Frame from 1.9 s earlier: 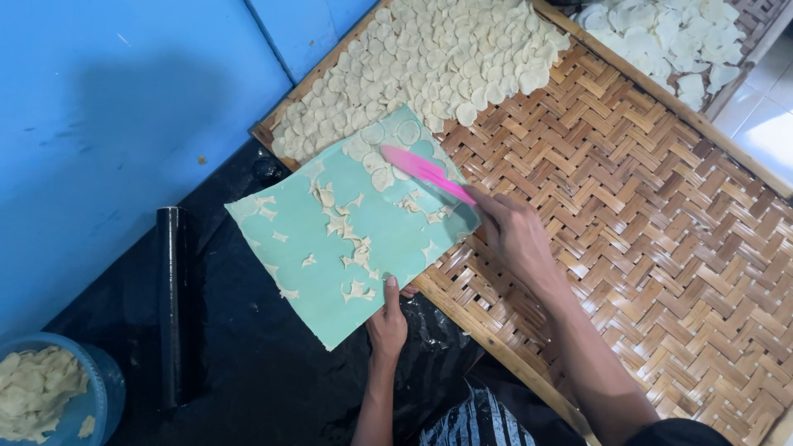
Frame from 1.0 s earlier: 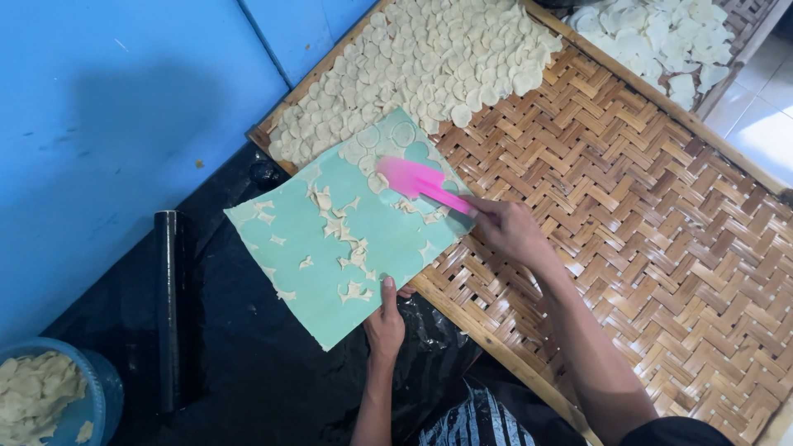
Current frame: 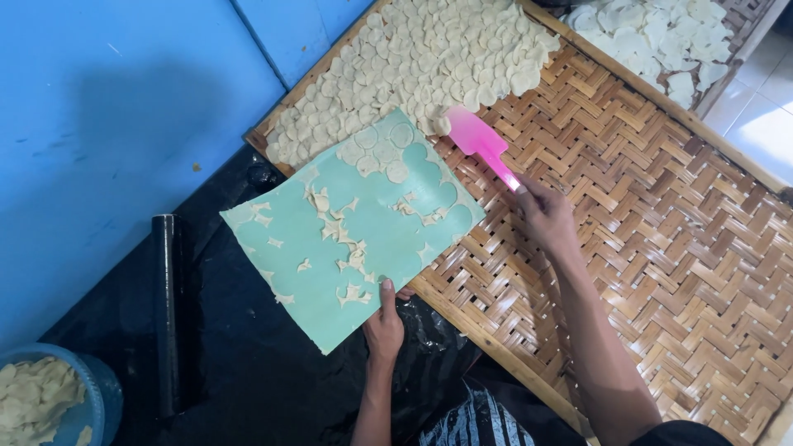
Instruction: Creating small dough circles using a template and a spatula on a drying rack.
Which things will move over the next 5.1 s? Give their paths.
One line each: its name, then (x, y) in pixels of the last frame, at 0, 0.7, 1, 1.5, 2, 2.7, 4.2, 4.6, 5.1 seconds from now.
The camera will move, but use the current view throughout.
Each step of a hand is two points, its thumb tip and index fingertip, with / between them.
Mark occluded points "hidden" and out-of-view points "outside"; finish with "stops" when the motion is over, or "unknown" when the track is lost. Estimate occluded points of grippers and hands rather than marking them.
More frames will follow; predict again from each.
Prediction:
pink plastic spatula: (484, 144) (460, 176) (446, 180) (443, 186) (453, 189) (450, 243) (443, 246) (492, 161) (513, 142)
small dough circle: (396, 172) (396, 172) (396, 172) (399, 171) (405, 172) (398, 252) (395, 252) (444, 135) (474, 116)
right hand: (521, 191)/(515, 176) (506, 215)/(499, 199) (489, 214)/(483, 200) (486, 221)/(477, 215) (508, 223)/(494, 215) (509, 253)/(497, 251) (507, 255)/(497, 254) (532, 207)/(520, 201) (539, 188)/(533, 178)

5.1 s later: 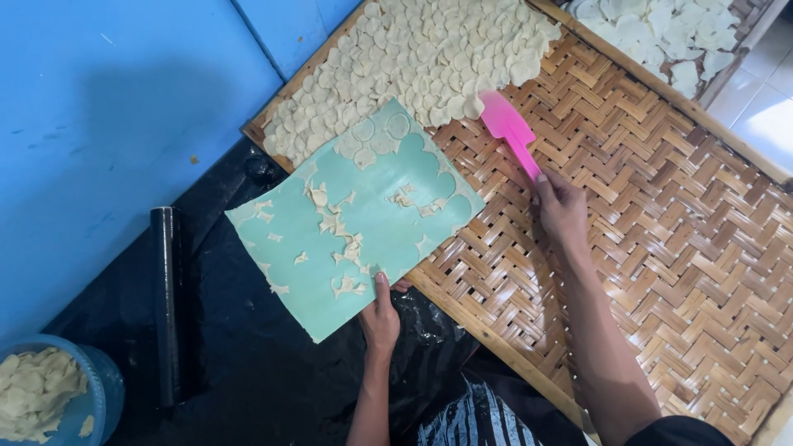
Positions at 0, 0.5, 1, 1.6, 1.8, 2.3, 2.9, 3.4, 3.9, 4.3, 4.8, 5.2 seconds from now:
pink plastic spatula: (514, 133) (521, 120) (459, 159) (445, 144) (444, 147) (449, 143) (445, 148) (432, 151) (442, 139) (425, 144) (398, 196) (398, 196)
left hand: (381, 273)/(393, 270) (381, 273)/(393, 270) (385, 273)/(400, 271) (394, 274)/(406, 277) stops
right hand: (541, 179)/(535, 169) (542, 178)/(546, 153) (497, 204)/(493, 185) (481, 189)/(474, 167) (480, 191)/(474, 173) (485, 192)/(477, 182) (477, 189)/(473, 171) (471, 193)/(460, 188) (474, 190)/(470, 170) (455, 194)/(454, 179) (405, 145)/(400, 130) (388, 133)/(386, 124)

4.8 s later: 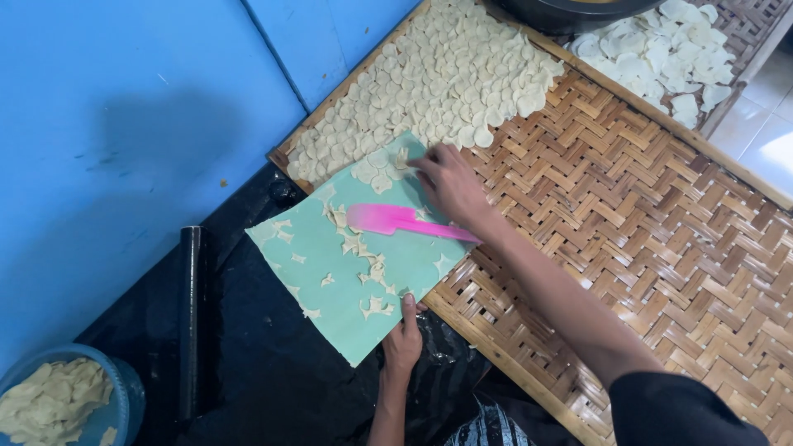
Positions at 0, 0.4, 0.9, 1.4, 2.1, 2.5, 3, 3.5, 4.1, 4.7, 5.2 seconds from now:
pink plastic spatula: (409, 222) (409, 222) (409, 222) (409, 222) (409, 222) (409, 222) (409, 222) (409, 222) (410, 224) (455, 177) (447, 197)
small dough circle: (401, 159) (399, 159) (420, 141) (503, 131) hidden hidden hidden hidden hidden hidden hidden
right hand: (419, 174)/(415, 161) (403, 164)/(401, 155) (422, 138)/(419, 132) (513, 123)/(509, 116) (495, 121)/(491, 114) (497, 122)/(494, 116) (497, 120)/(497, 114) (493, 110)/(492, 97) (425, 250)/(440, 232) (488, 205)/(488, 191) (478, 223)/(475, 208)

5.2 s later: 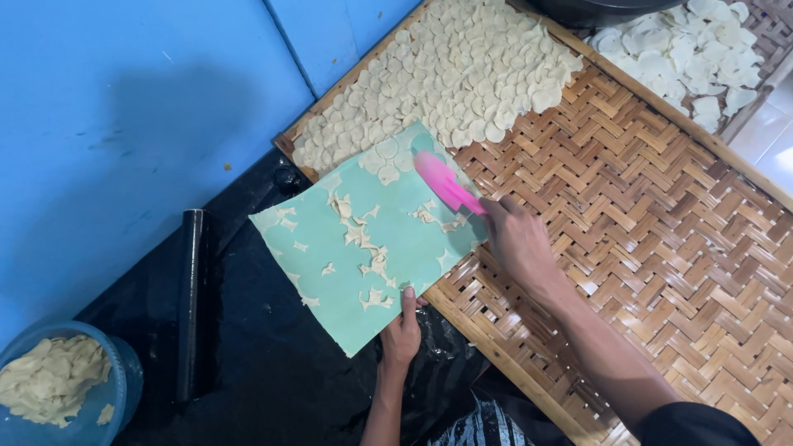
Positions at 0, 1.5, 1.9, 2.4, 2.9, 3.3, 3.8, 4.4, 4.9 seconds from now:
pink plastic spatula: (454, 188) (447, 180) (440, 182) (456, 179) (542, 142) (552, 143) (536, 135) (439, 181) (431, 174)
small dough circle: (404, 161) (404, 161) (397, 162) (412, 152) (517, 109) (519, 115) stops
right hand: (484, 217)/(482, 201) (476, 201)/(473, 189) (475, 208)/(469, 199) (497, 211)/(486, 201) (562, 184)/(559, 177) (570, 180)/(575, 169) (559, 183)/(557, 181) (464, 210)/(461, 193) (465, 205)/(456, 183)

